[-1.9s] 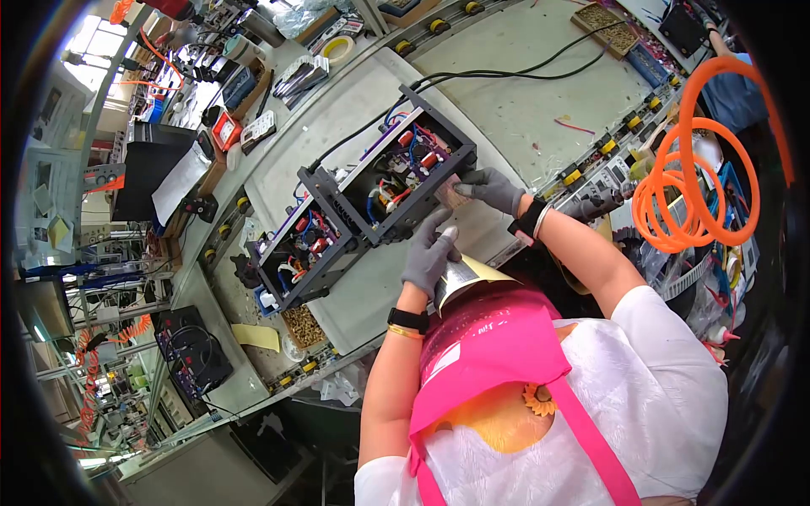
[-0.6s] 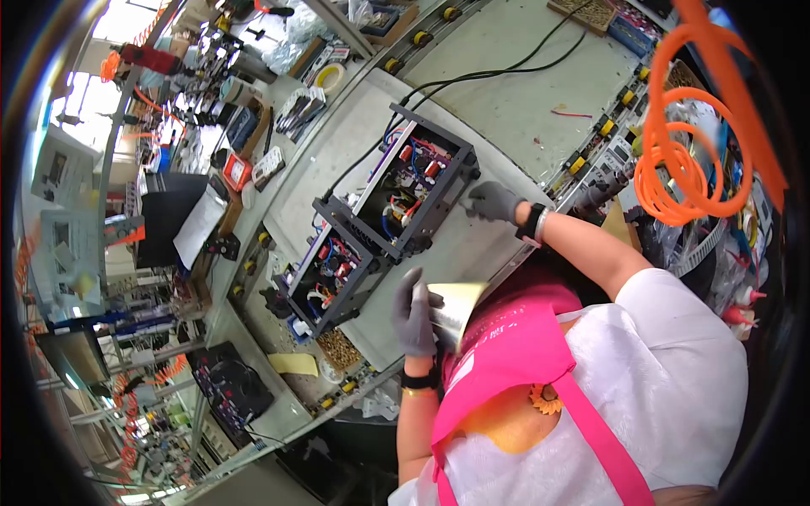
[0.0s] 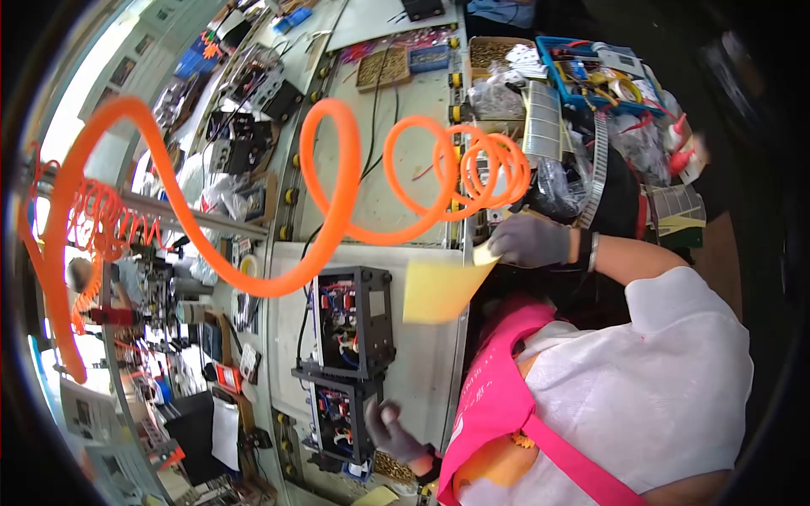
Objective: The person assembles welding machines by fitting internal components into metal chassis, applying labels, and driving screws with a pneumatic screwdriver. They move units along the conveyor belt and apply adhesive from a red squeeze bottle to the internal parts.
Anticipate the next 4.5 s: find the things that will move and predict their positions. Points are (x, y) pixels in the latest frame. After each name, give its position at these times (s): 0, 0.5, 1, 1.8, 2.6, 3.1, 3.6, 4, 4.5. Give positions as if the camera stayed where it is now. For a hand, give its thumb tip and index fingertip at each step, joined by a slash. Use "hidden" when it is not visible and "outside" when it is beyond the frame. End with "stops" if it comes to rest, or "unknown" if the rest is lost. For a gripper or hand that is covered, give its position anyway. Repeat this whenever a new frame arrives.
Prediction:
yellow-backed sheet of silver labels: (443, 288) (556, 119) (514, 224) hidden hidden hidden hidden hidden hidden
small white sheet of red triangle stickers: hidden hidden (344, 476) (347, 475) (306, 492) (349, 483) (362, 482) (367, 478) (376, 470)
left hand: (386, 411)/(376, 402) (342, 446)/(335, 460) (368, 452)/(352, 460) (360, 478)/(354, 488) (327, 492)/(314, 492) (372, 471)/(340, 472) (375, 469)/(361, 470) (382, 462)/(368, 462) (391, 463)/(374, 455)
right hand: (505, 256)/(499, 253) (582, 124)/(587, 111) (456, 320)/(442, 320) (399, 397)/(377, 396) (322, 463)/(310, 454) (353, 467)/(341, 471) (369, 467)/(364, 464) (371, 463)/(370, 459) (356, 425)/(351, 427)

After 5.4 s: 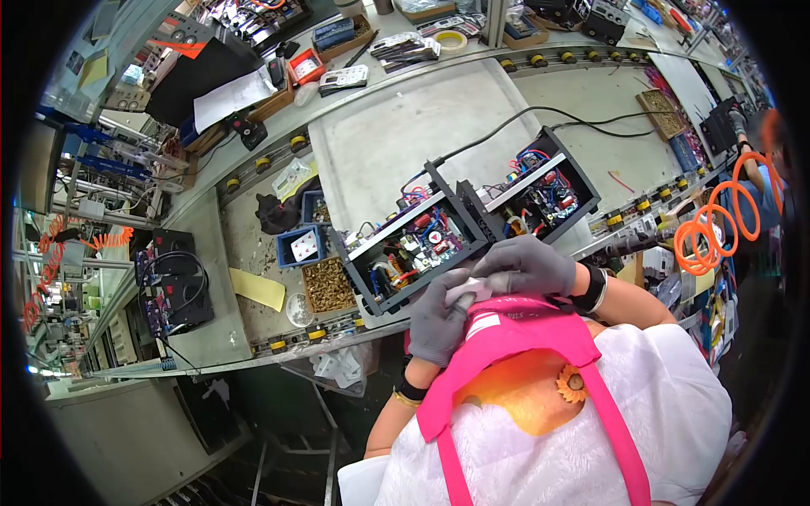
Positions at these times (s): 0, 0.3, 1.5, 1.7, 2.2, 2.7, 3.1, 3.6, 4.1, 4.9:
black open welding machine chassis: (537, 196) (537, 196) (537, 196) (537, 196) (537, 196) (543, 200) (534, 210) (529, 219) (472, 247) (484, 244)
black open welding machine chassis: (408, 245) (408, 245) (408, 245) (408, 245) (408, 245) (412, 246) (390, 228) (376, 180) (412, 159) (463, 154)
small white sheet of red triangle stickers: (470, 291) (490, 291) hidden hidden hidden hidden hidden hidden hidden hidden
left hand: (473, 295)/(464, 274) (487, 302)/(483, 280) (362, 349)/(352, 338) (360, 350)/(351, 338) (318, 363)/(319, 357) (368, 256)/(330, 243) (345, 251)/(322, 226) (326, 198)/(309, 177) (366, 169)/(355, 153) (570, 291)/(574, 273)
right hand: (492, 285)/(482, 275) (523, 256)/(518, 248) (541, 226)/(540, 222) (540, 227)/(538, 224) (525, 202)/(522, 201) (565, 145)/(564, 123) (548, 145)/(551, 133) (568, 179)/(560, 160) (510, 224)/(522, 196) (611, 336)/(603, 335)

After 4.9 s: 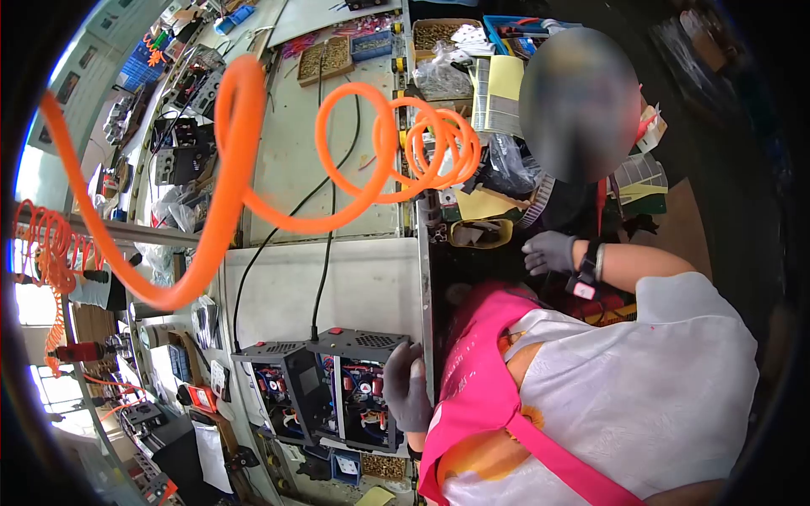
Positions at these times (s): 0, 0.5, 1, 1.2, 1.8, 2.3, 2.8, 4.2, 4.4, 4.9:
long strip of barcode labels: (538, 202) (542, 189) (522, 204) (504, 218) (482, 229) (479, 227) (479, 219) (511, 213) (508, 215) (481, 213)
left hand: (418, 365)/(405, 347) (456, 324)/(437, 300) (518, 307)/(506, 256) (507, 307)/(504, 256) (515, 284)/(481, 231) (514, 280)/(476, 231) (517, 275)/(481, 223) (499, 263)/(482, 245) (496, 266)/(482, 251) (475, 276)/(452, 251)
right hand: (523, 248)/(522, 251) (525, 242)/(520, 240) (527, 212)/(519, 223) (518, 226)/(512, 247) (513, 268)/(498, 256) (510, 251)/(494, 227) (506, 231)/(501, 223) (506, 256)/(491, 230) (504, 259)/(491, 247) (500, 268)/(487, 252)

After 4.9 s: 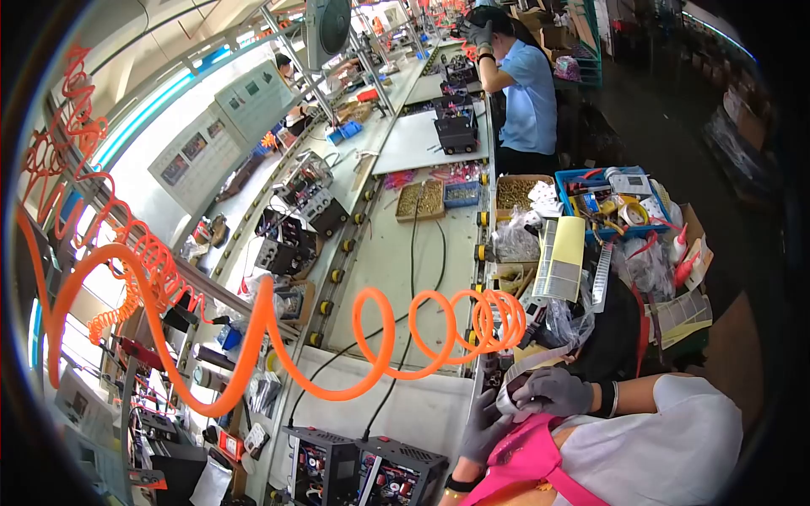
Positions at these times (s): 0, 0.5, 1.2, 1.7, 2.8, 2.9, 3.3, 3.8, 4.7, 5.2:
black open welding machine chassis: (399, 477) (399, 480) (389, 490) (384, 487) (389, 478) (389, 478) (389, 478) (384, 473) (363, 467) (363, 467)
long strip of barcode labels: (532, 363) (552, 358) stops
left hand: (508, 416)/(495, 394) (397, 464)/(377, 454) (402, 469)/(371, 453) (390, 500)/(360, 483) (393, 493)/(364, 477) (393, 493)/(364, 477) (393, 492)/(363, 477) (406, 454)/(380, 439) (324, 432)/(315, 432) (303, 477)/(294, 467)
right hand: (525, 412)/(516, 400) (462, 444)/(443, 428) (429, 436)/(410, 421) (396, 455)/(395, 454) (372, 452)/(371, 449) (371, 452)/(371, 448) (375, 448)/(378, 434) (385, 422)/(376, 411) (313, 413)/(311, 408) (293, 429)/(284, 423)

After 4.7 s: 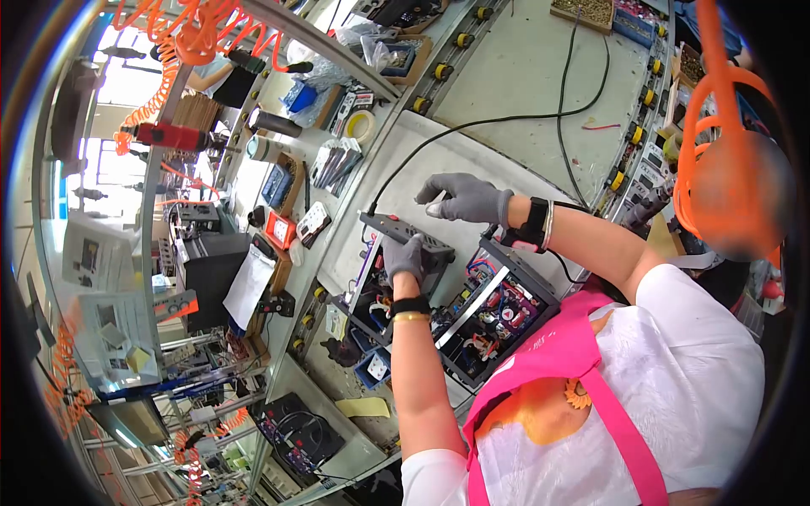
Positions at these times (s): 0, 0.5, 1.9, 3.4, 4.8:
black open welding machine chassis: (496, 312) (496, 312) (496, 312) (483, 329) (519, 258)
black open welding machine chassis: (392, 276) (402, 284) hidden (351, 315) (419, 210)
left hand: (421, 235)/(408, 232) (392, 308)/(377, 287) unknown
right hand: (432, 212)/(425, 202) (392, 231)/(377, 219) (379, 234)/(369, 216) (472, 262)/(479, 250) (564, 212)/(565, 196)

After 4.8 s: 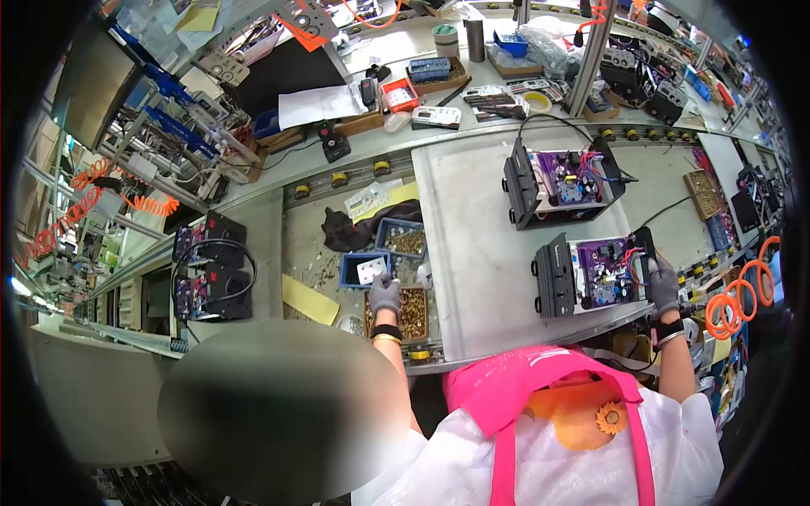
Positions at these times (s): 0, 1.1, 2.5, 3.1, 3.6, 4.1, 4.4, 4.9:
small white sheet of red triangle stickers: (371, 269) hidden (582, 322) (568, 319) (565, 322) (570, 301) (557, 295) (473, 284)

